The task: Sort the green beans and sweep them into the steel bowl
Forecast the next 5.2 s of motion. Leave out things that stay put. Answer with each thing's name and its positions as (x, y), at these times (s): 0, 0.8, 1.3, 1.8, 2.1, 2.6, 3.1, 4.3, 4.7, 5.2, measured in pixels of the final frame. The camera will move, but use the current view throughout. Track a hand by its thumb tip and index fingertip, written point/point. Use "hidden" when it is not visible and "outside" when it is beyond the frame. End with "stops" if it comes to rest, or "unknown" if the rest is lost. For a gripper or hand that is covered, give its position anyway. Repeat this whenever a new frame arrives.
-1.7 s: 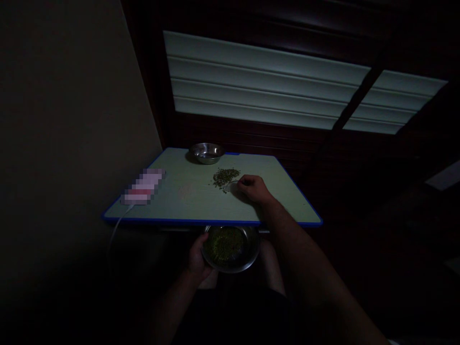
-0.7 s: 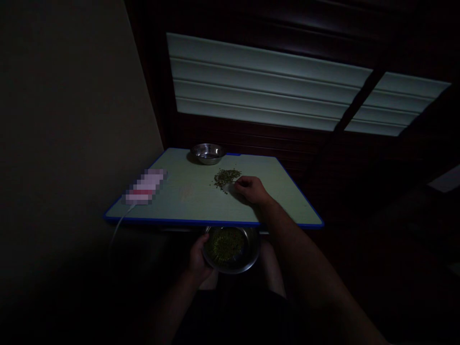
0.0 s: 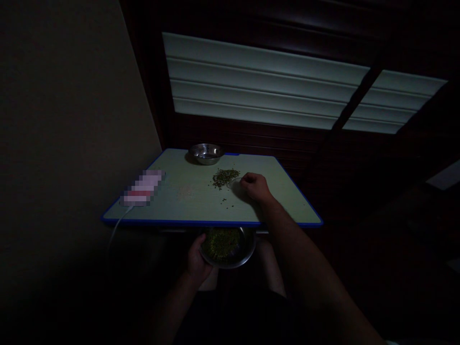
clear plastic scraper: (236, 186) (223, 194) (224, 198) (225, 204) (220, 211) (219, 214) (229, 176) (228, 182) stops
right hand: (242, 182)/(241, 185) (229, 192)/(232, 193) (230, 196)/(233, 196) (232, 208)/(235, 205) (229, 214)/(231, 213) (230, 217)/(229, 212) (233, 179)/(235, 178) (230, 185)/(229, 183) stops

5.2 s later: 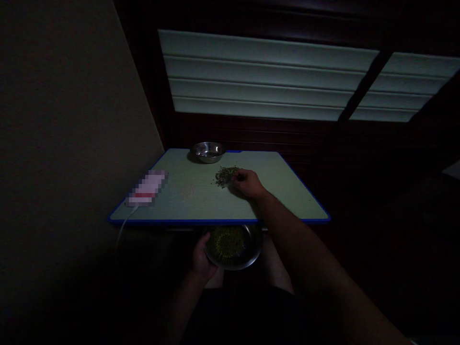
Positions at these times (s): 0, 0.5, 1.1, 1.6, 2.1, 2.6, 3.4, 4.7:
clear plastic scraper: (230, 180) (228, 182) (233, 182) (229, 182) (222, 188) (221, 203) (223, 211) (228, 176)
right hand: (234, 182)/(232, 181) (232, 184)/(231, 183) (237, 179)/(238, 182) (235, 181)/(235, 183) (229, 187)/(226, 184) (228, 204)/(228, 200) (235, 213)/(233, 210) (232, 179)/(230, 178)

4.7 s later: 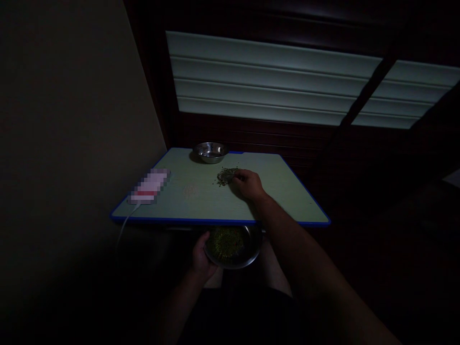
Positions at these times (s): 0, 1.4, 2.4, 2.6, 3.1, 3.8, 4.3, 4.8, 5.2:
clear plastic scraper: (230, 176) (232, 183) stops

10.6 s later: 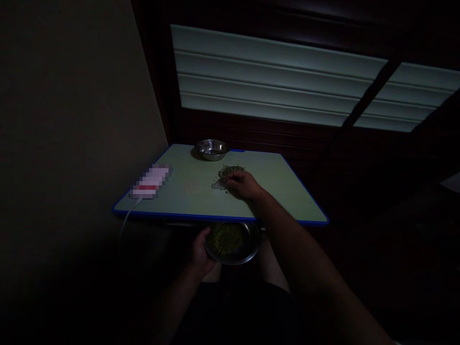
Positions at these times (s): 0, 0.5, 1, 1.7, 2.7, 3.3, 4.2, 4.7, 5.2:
clear plastic scraper: (219, 184) (223, 193) (228, 191) (219, 208) (213, 207) (236, 173) (242, 175) (240, 178) (248, 177)
right hand: (227, 183)/(223, 181) (229, 190)/(228, 190) (236, 193)/(237, 191) (231, 209)/(229, 208) (223, 207)/(224, 204) (241, 175)/(240, 173) (249, 178)/(246, 175) (246, 179)/(243, 178) (249, 178)/(250, 178)

